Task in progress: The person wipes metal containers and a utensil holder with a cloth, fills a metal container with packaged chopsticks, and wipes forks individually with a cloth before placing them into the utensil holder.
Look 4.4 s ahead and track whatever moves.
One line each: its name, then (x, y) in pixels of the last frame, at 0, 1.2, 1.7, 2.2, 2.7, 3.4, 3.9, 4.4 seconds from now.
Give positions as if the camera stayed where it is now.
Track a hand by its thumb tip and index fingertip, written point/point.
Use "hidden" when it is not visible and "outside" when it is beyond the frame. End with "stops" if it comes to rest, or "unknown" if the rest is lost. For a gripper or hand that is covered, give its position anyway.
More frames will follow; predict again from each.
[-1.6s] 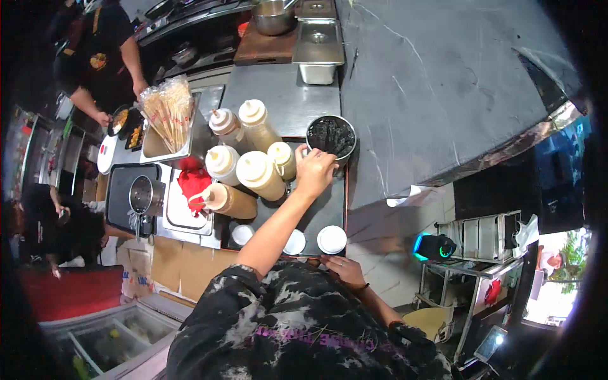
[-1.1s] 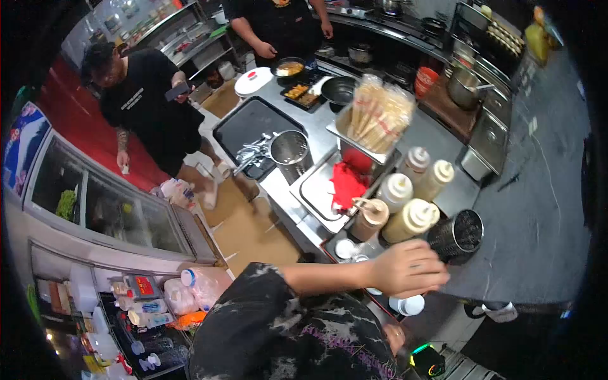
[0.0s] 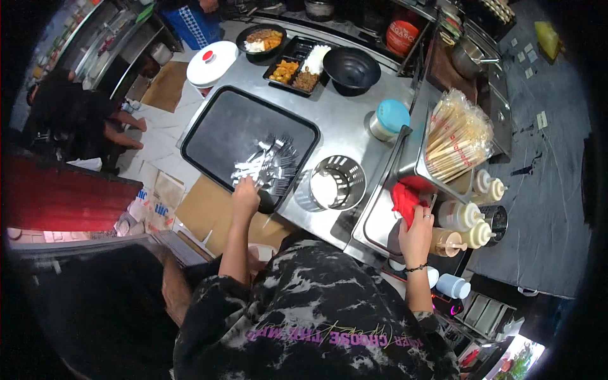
perforated steel utensil holder with paper label: (334, 184) (334, 184) (334, 184) (329, 192) (333, 200) (325, 246) (315, 253) (314, 252)
red and white cloth: (406, 201) (406, 201) (406, 201) (408, 205) (345, 189) hidden hidden hidden
left hand: (254, 188)/(250, 182) (262, 166)/(265, 151) (291, 194)/(310, 146) (309, 206)/(307, 183) (306, 224)/(322, 163) (314, 235)/(350, 212) (335, 253)/(334, 244) (327, 248)/(327, 231)
right hand: (407, 219)/(416, 206) (325, 193)/(324, 188) (331, 286)/(334, 276) (405, 225)/(414, 214) (322, 199)/(326, 186) (293, 233)/(297, 215) (303, 232)/(295, 222) (311, 244)/(301, 235)

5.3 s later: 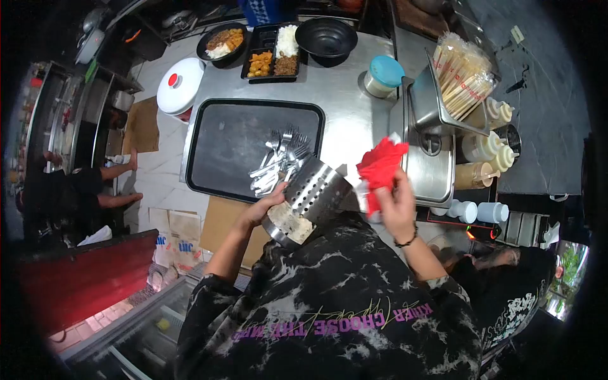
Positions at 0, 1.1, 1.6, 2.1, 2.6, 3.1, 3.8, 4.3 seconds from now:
perforated steel utensil holder with paper label: (307, 201) (314, 192) (305, 154) (280, 189) (287, 196) (294, 177) (316, 168) (301, 134)
red and white cloth: (380, 169) (354, 131) (282, 205) (306, 255) (329, 118) (336, 93) (333, 123) (315, 171)
left hand: (283, 196)/(290, 183) (275, 172)/(304, 173) (267, 170)/(299, 172) (224, 176)/(280, 156) (223, 177)/(284, 151) (243, 150)/(294, 144) (306, 162)/(300, 105) (269, 142)/(292, 122)
right hand: (378, 186)/(381, 170) (364, 124)/(358, 126) (327, 225)/(306, 224) (351, 273)/(329, 252) (335, 193)/(367, 108) (320, 103)/(323, 91) (317, 114)/(337, 112) (332, 201)/(303, 184)

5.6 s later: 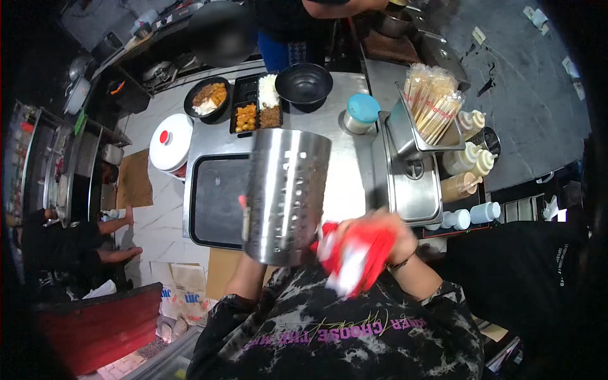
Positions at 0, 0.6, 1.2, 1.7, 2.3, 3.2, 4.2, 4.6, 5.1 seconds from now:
perforated steel utensil holder with paper label: (286, 197) (211, 195) (217, 200) (216, 204) (245, 185) (357, 205) stops
red and white cloth: (353, 255) (352, 210) (337, 140) (333, 199) (348, 173) (390, 259) (408, 283) (402, 269) (394, 251)
left hand: (249, 193)/(283, 181) (196, 194)/(223, 178) (200, 203)/(226, 191) (204, 211)/(231, 203) (226, 186)/(255, 180) (357, 231)/(325, 193) (346, 217)/(347, 213) (317, 220)/(316, 206) (258, 240)/(254, 236)
right hand: (373, 266)/(351, 261) (338, 220)/(343, 202) (328, 145)/(336, 128) (330, 205)/(318, 202) (345, 180)/(340, 169) (395, 256)/(387, 249) (406, 286)/(405, 286) (405, 282)/(405, 282) (397, 260)/(398, 256)

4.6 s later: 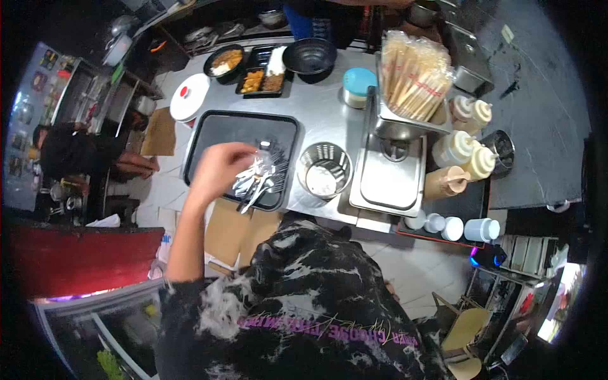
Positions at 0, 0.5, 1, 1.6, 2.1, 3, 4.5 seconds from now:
red and white cloth: (379, 266) (376, 244) (349, 265) (310, 246) (234, 155) (362, 159) (343, 218)
metal spoon: hidden hidden hidden (235, 167) (246, 171) (290, 185) hidden
left hand: (251, 163)/(255, 152) (228, 186)/(226, 183) (243, 136)/(243, 138) (253, 150)/(249, 148) (241, 183)/(245, 182) (266, 191)/(270, 188) (256, 155)/(251, 155)
right hand: (379, 281)/(380, 281) (375, 254)/(379, 251) (346, 264)/(344, 260) (310, 247)/(322, 238) (228, 163)/(233, 147) (362, 141)/(358, 145) (380, 208)/(368, 186)

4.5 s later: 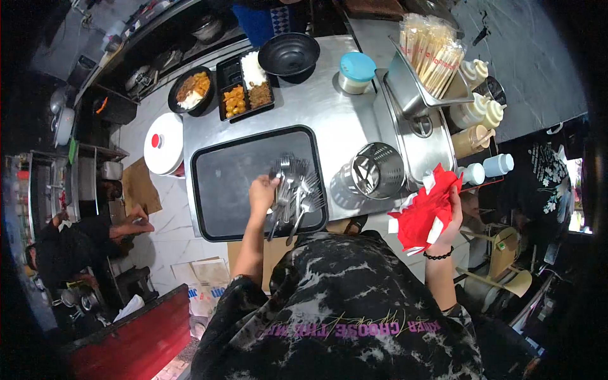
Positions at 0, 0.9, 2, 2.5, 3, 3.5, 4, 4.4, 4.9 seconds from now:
red and white cloth: (426, 211) (496, 143) (459, 191) (424, 191) (419, 153) (479, 197) (443, 204) (403, 201) (361, 182)
metal fork: (275, 175) (365, 206) hidden hidden hidden hidden hidden hidden hidden
metal fork: hidden hidden (275, 177) (252, 154) (391, 174) hidden hidden hidden hidden
metal fork: hidden hidden hidden hidden hidden hidden (283, 189) (269, 199) (332, 211)
left hand: (279, 180)/(272, 181) (343, 226)/(346, 226) (271, 175)/(260, 181) (251, 163)/(251, 162) (356, 207)/(359, 201) (383, 173)/(383, 172) (292, 200)/(280, 200) (265, 207)/(260, 206) (306, 226)/(303, 227)
right hand: (455, 190)/(437, 174) (502, 140)/(489, 140) (485, 179)/(473, 164) (460, 188)/(441, 164) (411, 148)/(423, 155) (482, 190)/(479, 186) (470, 186)/(459, 179) (432, 183)/(416, 173) (349, 170)/(362, 175)

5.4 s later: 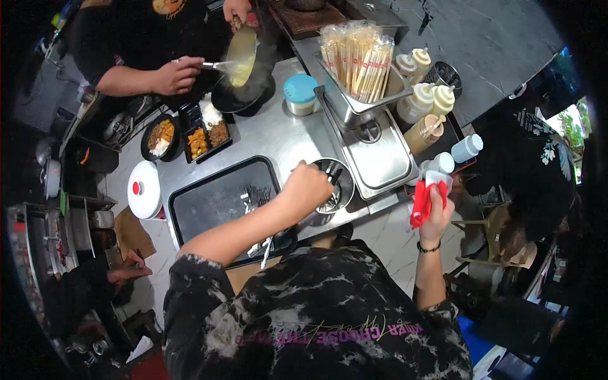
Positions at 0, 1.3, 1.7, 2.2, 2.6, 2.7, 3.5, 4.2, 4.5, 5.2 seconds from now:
red and white cloth: (427, 198) (357, 214) (356, 221) (331, 229) (299, 226) (298, 210) (301, 171) (451, 195) (440, 216) (373, 236)
metal fork: hidden hidden hidden (245, 206) (235, 207) (232, 210) (275, 204) (333, 170) hidden hidden
left hand: (315, 190)/(310, 193) (323, 191)/(317, 188) (314, 186)/(323, 174) (257, 225)/(246, 223) (238, 223)/(234, 220) (235, 225)/(236, 221) (275, 224)/(279, 221) (320, 192)/(318, 191) (324, 166)/(325, 157) (236, 196)/(233, 198)
right hand: (432, 186)/(424, 196) (348, 218)/(349, 204) (350, 219)/(348, 192) (329, 217)/(328, 208) (314, 201)/(301, 199) (318, 189)/(303, 183) (320, 130)/(301, 145) (457, 179)/(449, 180) (444, 200)/(438, 201) (394, 204)/(374, 197)

